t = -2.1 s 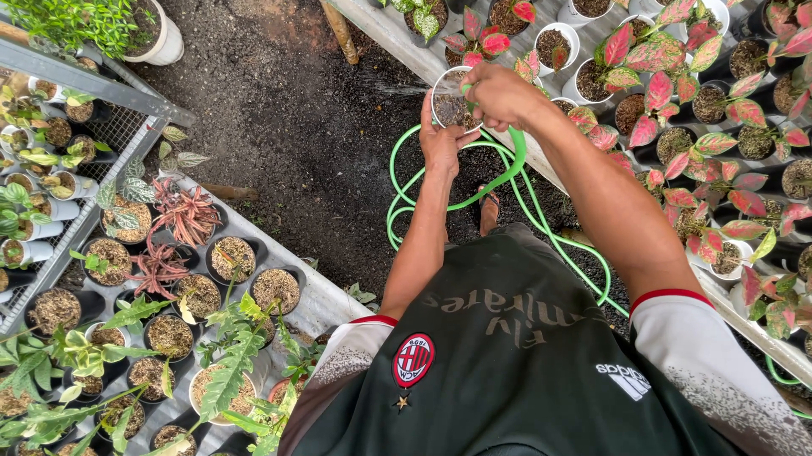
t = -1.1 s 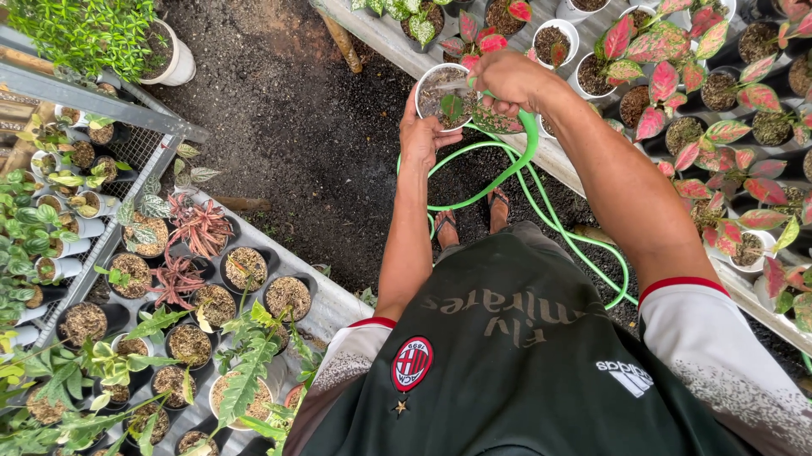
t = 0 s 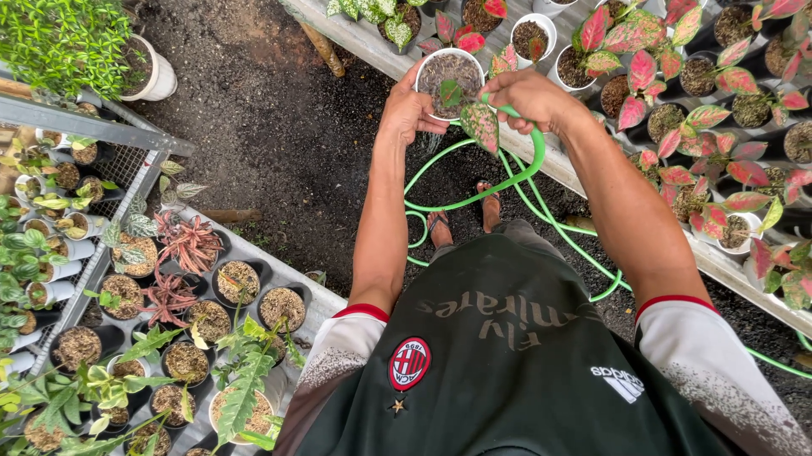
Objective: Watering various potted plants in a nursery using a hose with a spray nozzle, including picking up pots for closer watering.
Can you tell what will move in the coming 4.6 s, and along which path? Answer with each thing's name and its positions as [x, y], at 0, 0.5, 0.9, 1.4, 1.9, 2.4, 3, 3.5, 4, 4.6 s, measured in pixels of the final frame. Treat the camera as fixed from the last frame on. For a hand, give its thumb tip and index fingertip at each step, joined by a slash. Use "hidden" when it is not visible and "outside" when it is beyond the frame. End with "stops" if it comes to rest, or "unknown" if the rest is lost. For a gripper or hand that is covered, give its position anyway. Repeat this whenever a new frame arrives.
white pot with a green leaf and a large speckled leaf: [449, 85] [457, 90] [453, 95] [454, 91] [454, 91] [454, 96] [455, 108] [445, 84] [440, 68] [432, 74]
green garden hose with nozzle: [518, 115] [516, 118] [512, 118] [507, 127] [507, 132] [500, 142] [518, 127] [495, 136] [456, 121] [455, 122]
left hand: [431, 115]/[427, 59] [437, 118]/[436, 65] [435, 123]/[434, 71] [438, 122]/[431, 71] [437, 125]/[431, 73] [438, 126]/[429, 77] [439, 133]/[440, 81] [431, 116]/[420, 66] [437, 102]/[410, 61] [430, 109]/[406, 66]
right hand: [493, 103]/[483, 98] [498, 109]/[489, 103] [495, 106]/[485, 101] [492, 120]/[484, 110] [494, 126]/[488, 116] [488, 130]/[482, 119] [470, 96]/[453, 97] [480, 113]/[465, 103] [452, 122]/[441, 113] [454, 123]/[442, 112]

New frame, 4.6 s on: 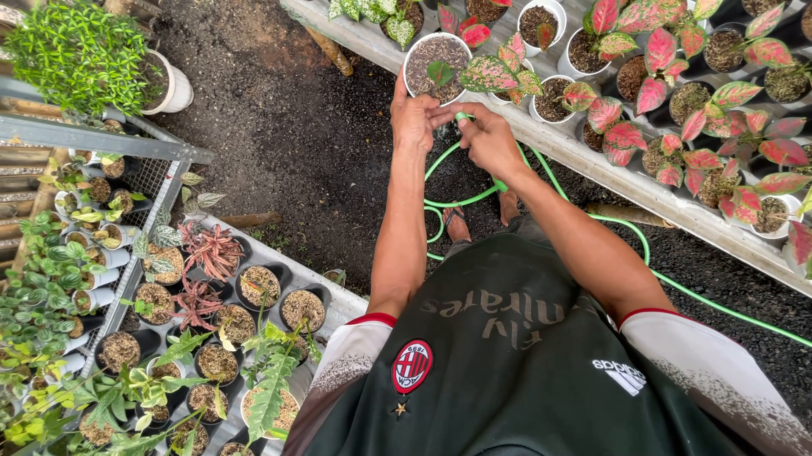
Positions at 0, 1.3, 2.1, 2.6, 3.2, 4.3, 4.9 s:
white pot with a green leaf and a large speckled leaf: [438, 70] [387, 112] [427, 83] [428, 82] [423, 83] [414, 118] [416, 59]
green garden hose with nozzle: [463, 118] [435, 111] [424, 106] [437, 114] [446, 117] [447, 88] [442, 107]
left hand: [437, 106]/[411, 63] [361, 135]/[375, 89] [429, 117]/[393, 87] [431, 117]/[395, 85] [427, 113]/[396, 86] [396, 140]/[396, 91] [411, 90]/[389, 55]
right hand: [463, 119]/[449, 108] [439, 113]/[421, 96] [420, 112]/[411, 98] [434, 120]/[426, 111] [443, 116]/[437, 108] [444, 94]/[431, 83] [441, 116]/[429, 97]

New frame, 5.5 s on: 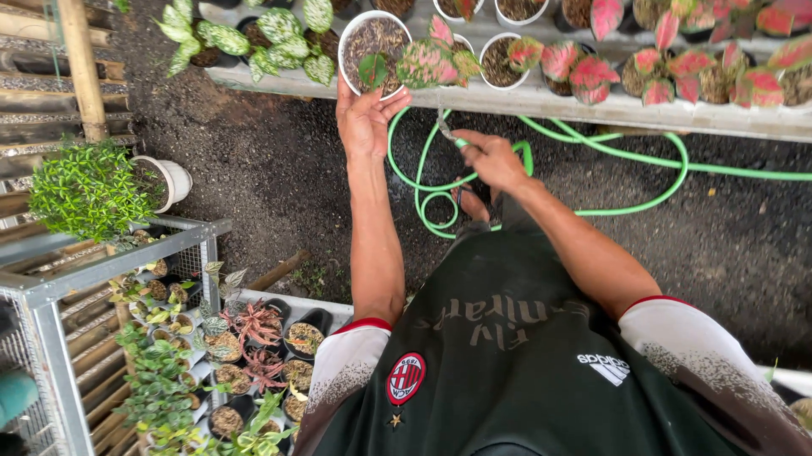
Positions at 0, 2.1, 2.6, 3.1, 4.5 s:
white pot with a green leaf and a large speckled leaf: [376, 54] outside hidden hidden hidden
green garden hose with nozzle: [462, 144] hidden hidden outside [525, 107]
left hand: [383, 95]/[350, 61] outside unknown

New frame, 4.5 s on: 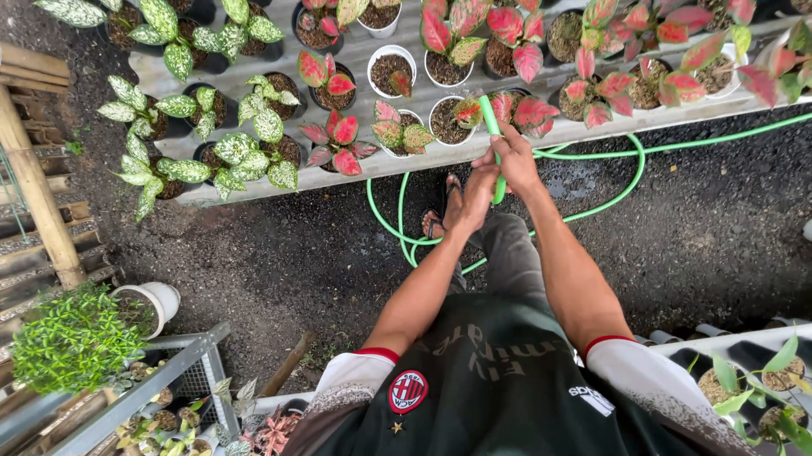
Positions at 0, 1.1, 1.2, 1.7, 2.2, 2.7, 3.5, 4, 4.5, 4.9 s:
green garden hose with nozzle: [491, 124] [483, 147] [483, 151] [479, 135] [460, 148] [467, 143] [463, 134] [458, 114] [462, 135] [456, 139]
white pot with a small red-green leaf: [452, 120] [452, 120] [452, 120] [452, 120] [452, 120] [455, 112] [453, 110] stops
left hand: [499, 160]/[504, 169] [510, 201]/[511, 200] [504, 200]/[505, 196] [453, 132]/[446, 134] [446, 133]/[448, 145] [450, 136]/[451, 145] [446, 132]/[447, 144] [442, 131]/[442, 139] [443, 137]/[428, 112] [451, 144]/[431, 116]
right hand: [493, 133]/[492, 114] [485, 138]/[475, 127] [490, 137]/[478, 126] [482, 135]/[475, 124] [461, 148]/[457, 140] [470, 147]/[468, 141] [465, 139]/[463, 133] [458, 119]/[457, 113] [463, 140]/[463, 134] [458, 142]/[457, 136]

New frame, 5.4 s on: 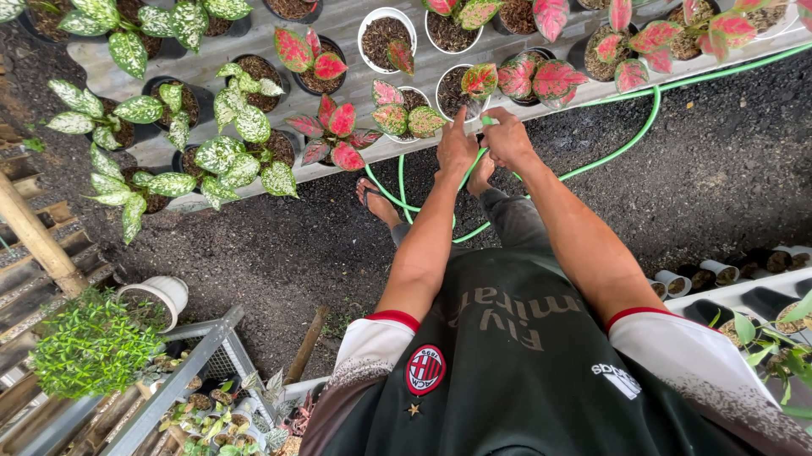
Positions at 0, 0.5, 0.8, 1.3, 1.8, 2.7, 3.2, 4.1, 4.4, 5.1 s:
green garden hose with nozzle: [488, 122] [494, 124] [496, 121] [515, 119] [512, 122] [501, 117] [473, 125] [499, 140] [531, 126] [560, 113]
white pot with a small red-green leaf: [462, 92] [461, 98] [460, 100] [469, 106] [469, 117] [467, 115] [463, 96] [462, 96] [456, 103] [456, 103]
left hand: [470, 135]/[463, 109] [463, 120]/[467, 126] [461, 125]/[468, 128] [456, 126]/[448, 115] [452, 132]/[454, 131] [452, 134]/[447, 131] [462, 117]/[462, 123] [467, 116]/[458, 123] [509, 105]/[494, 101] [524, 99]/[504, 80]
right hand: [487, 133]/[483, 123] [495, 133]/[488, 122] [499, 127]/[491, 116] [514, 121]/[505, 108] [512, 124]/[502, 109] [501, 121]/[493, 108] [478, 131]/[471, 119] [503, 144]/[496, 133] [530, 130]/[526, 122] [560, 120]/[554, 108]

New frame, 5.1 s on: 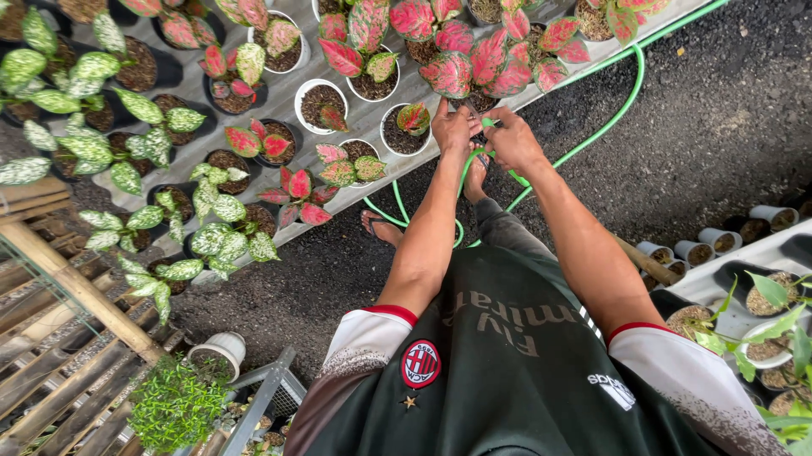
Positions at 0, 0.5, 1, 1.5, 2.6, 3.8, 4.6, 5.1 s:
green garden hose with nozzle: [488, 123] [493, 128] [496, 135] [498, 138] [497, 141] [500, 147] [493, 148] [488, 138]
black pot with red-leaved plant: [473, 89] [473, 98] [464, 102] [466, 101] [472, 109] [453, 125] stops
left hand: [469, 109]/[448, 96] [462, 118]/[439, 96] [457, 124]/[435, 103] [460, 123]/[432, 105] [464, 128]/[448, 112] [429, 120]/[440, 108] [427, 125]/[444, 99] [424, 127]/[442, 109]
right hand: [489, 130]/[484, 119] [493, 137]/[489, 125] [499, 142]/[494, 130] [502, 146]/[498, 134] [498, 149]/[494, 136] [504, 156]/[491, 149] [494, 152]/[492, 144] [485, 146]/[479, 133]

